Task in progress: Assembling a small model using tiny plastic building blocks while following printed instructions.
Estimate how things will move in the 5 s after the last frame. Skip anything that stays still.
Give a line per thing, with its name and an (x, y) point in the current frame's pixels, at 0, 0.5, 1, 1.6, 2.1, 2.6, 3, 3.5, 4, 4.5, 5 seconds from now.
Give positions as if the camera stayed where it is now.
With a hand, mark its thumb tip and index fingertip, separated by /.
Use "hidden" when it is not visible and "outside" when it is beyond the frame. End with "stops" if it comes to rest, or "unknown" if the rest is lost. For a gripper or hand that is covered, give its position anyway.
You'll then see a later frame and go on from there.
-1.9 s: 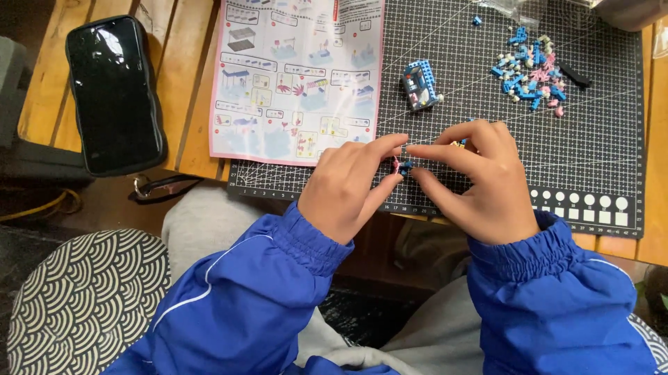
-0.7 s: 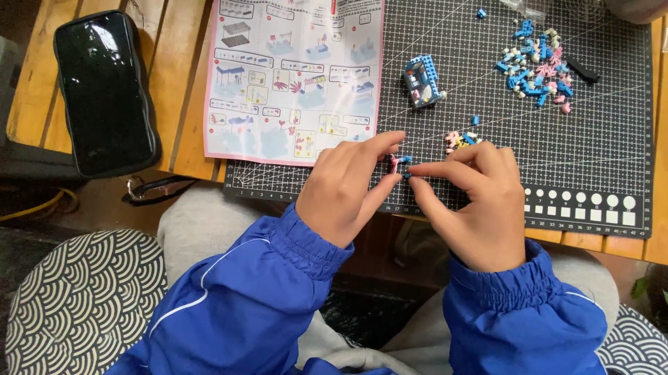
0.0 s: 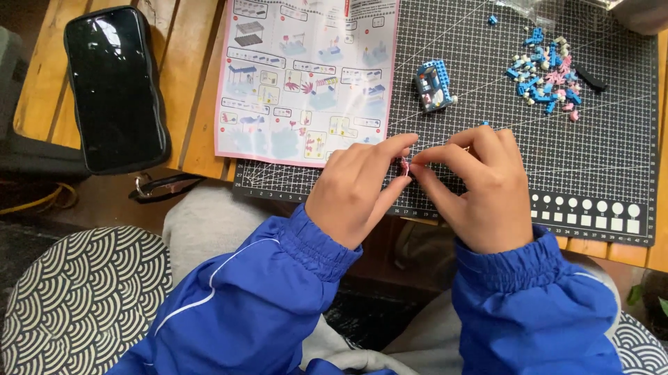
pink leaf-shaped block with blue stem: (405, 166) (405, 164) (406, 164) (406, 165) (407, 166) (408, 166) (407, 169) (407, 171) (409, 172) (411, 171) (422, 172)
left hand: (401, 177)/(412, 141) (402, 176)/(412, 142) (402, 175)/(413, 141) (404, 175)/(413, 141) (402, 176)/(413, 142) (400, 176)/(416, 141) (396, 176)/(412, 136) (398, 177)/(410, 138) (402, 180)/(411, 138) (411, 183)/(412, 140) (420, 182)/(422, 140)
right hand: (413, 160)/(421, 158) (415, 162)/(424, 156) (415, 163)/(423, 155) (421, 164)/(422, 159) (422, 164)/(426, 164) (422, 163)/(432, 160) (421, 156)/(441, 158) (423, 168)/(423, 170) (421, 165)/(418, 159) (449, 157)/(443, 146) (425, 188)/(434, 167)

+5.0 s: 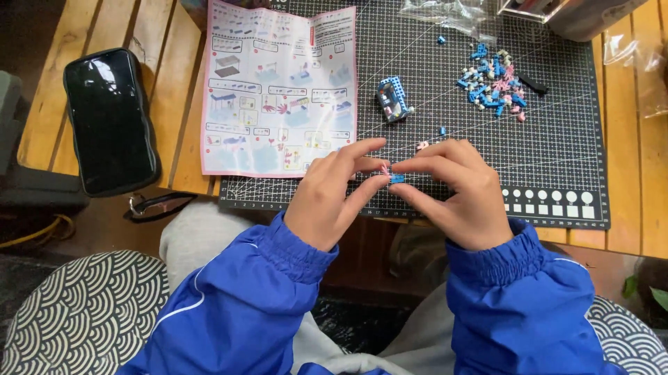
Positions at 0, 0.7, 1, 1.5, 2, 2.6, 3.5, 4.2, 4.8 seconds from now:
pink leaf-shaped block with blue stem: (387, 173) (394, 176) (394, 171) (398, 179) (387, 113) (394, 109) stops
left hand: (385, 182)/(383, 144) (391, 184)/(394, 152) (390, 188)/(385, 146) (398, 193)/(396, 155) (390, 130)/(382, 84) (394, 126)/(391, 88) (397, 127)/(396, 89) stops
right hand: (393, 187)/(398, 168) (397, 187)/(401, 176) (401, 183)/(406, 168) (402, 178)/(403, 171) (438, 112)/(435, 99) (419, 112)/(412, 102) (408, 113)/(404, 108) (406, 112)/(408, 109) (420, 117)/(414, 88)

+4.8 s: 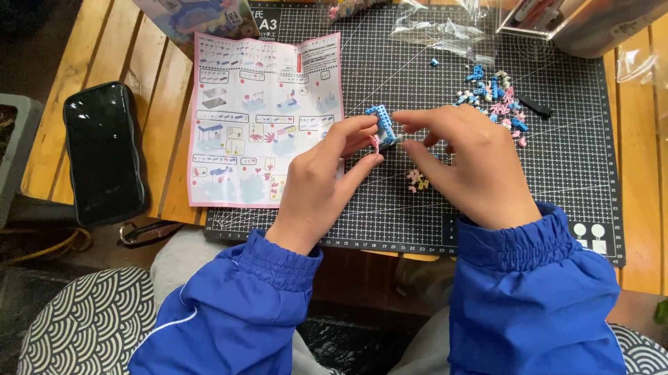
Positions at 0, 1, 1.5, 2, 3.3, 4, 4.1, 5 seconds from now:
pink leaf-shaped block with blue stem: (376, 144) (373, 140) (375, 143) (395, 121) (394, 116) (391, 114) (391, 114) (363, 126)
blue and grey block model: (383, 127) (385, 128) (381, 127) (377, 125) (381, 132) (385, 141) stops
left hand: (380, 163)/(372, 121) (371, 154)/(377, 122) (374, 162)/(374, 119) (374, 154)/(367, 119) (371, 150)/(372, 131) (370, 148)/(379, 133) (368, 146)/(379, 134) (351, 157)/(348, 117)
right hand: (406, 147)/(398, 118) (397, 156)/(393, 128) (386, 143)/(388, 135) (397, 134)/(396, 130) (410, 130)/(398, 122) (401, 146)/(401, 128) (402, 147)/(401, 131) (399, 142)/(400, 118)

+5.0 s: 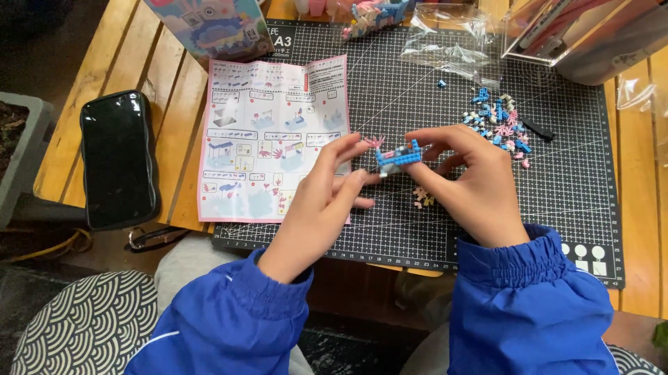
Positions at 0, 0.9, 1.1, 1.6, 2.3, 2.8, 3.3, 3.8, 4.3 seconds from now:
pink leaf-shaped block with blue stem: (374, 144) (379, 131) (380, 130) (376, 132) (373, 137) (373, 137) (375, 152) (374, 162) (375, 166)
left hand: (361, 173)/(359, 134) (257, 181)/(206, 138) (257, 178)/(203, 135) (370, 172)/(367, 135) (369, 164)/(370, 142) (371, 163)/(370, 144) (360, 172)/(365, 159) (372, 169)/(380, 151) (376, 171)/(376, 160)
right hand: (408, 161)/(410, 137) (396, 162)/(410, 130) (390, 163)/(401, 143) (386, 155)/(386, 144) (386, 159)/(383, 150) (384, 158)/(383, 152) (383, 167)/(388, 159) (386, 170)/(399, 167) (389, 171)/(393, 169)

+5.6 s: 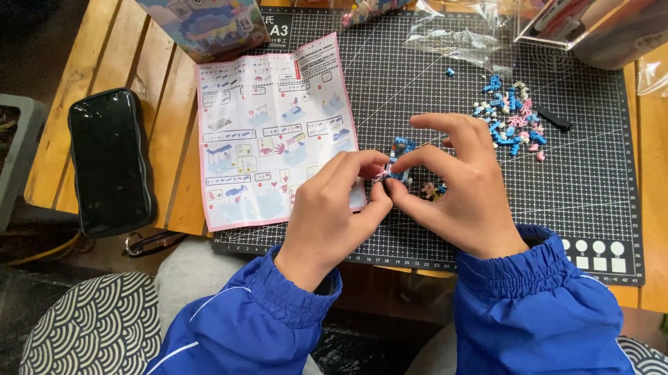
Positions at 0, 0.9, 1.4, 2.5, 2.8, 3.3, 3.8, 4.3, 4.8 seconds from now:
pink leaf-shaped block with blue stem: (383, 173) (381, 174) (381, 173) (410, 126) hidden hidden hidden hidden hidden
blue and grey block model: (401, 160) (401, 160) (394, 164) (421, 131) (434, 125) hidden hidden hidden hidden
pink-bordered instruction sheet: (277, 132) (277, 132) (277, 132) (308, 162) (313, 155) (334, 164) (339, 170) stops
left hand: (373, 186)/(386, 164) (377, 186)/(387, 160) (308, 185)/(291, 139) (230, 194)/(204, 129) (216, 205)/(202, 141) (222, 212)/(212, 146) stops
right hand: (394, 176)/(400, 172) (391, 176)/(397, 173) (392, 186)/(404, 160) (414, 158)/(453, 104) (426, 154)/(455, 105) (453, 153)/(466, 147) (453, 136)/(485, 90) (472, 159)/(462, 158) (466, 165)/(457, 160)

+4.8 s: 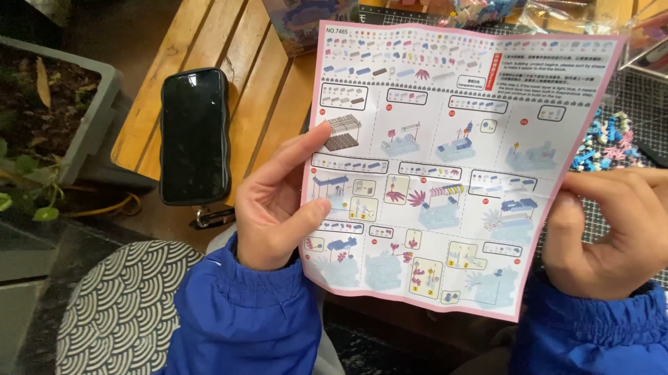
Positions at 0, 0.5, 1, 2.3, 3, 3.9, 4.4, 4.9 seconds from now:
pink-bordered instruction sheet: (443, 169) (443, 166) (409, 158) (375, 148) (388, 153) (440, 175) stops
left hand: (327, 199)/(325, 132) (328, 200)/(323, 132) (323, 198)/(307, 130) (310, 186)/(292, 120) (316, 189)/(300, 122) (335, 207)/(331, 141) stops
right hand: (567, 187)/(555, 180) (569, 188)/(550, 181) outside (548, 173)/(546, 147) (537, 164)/(539, 142) (537, 172)/(545, 149) (538, 176)/(548, 150) (533, 174)/(545, 158)

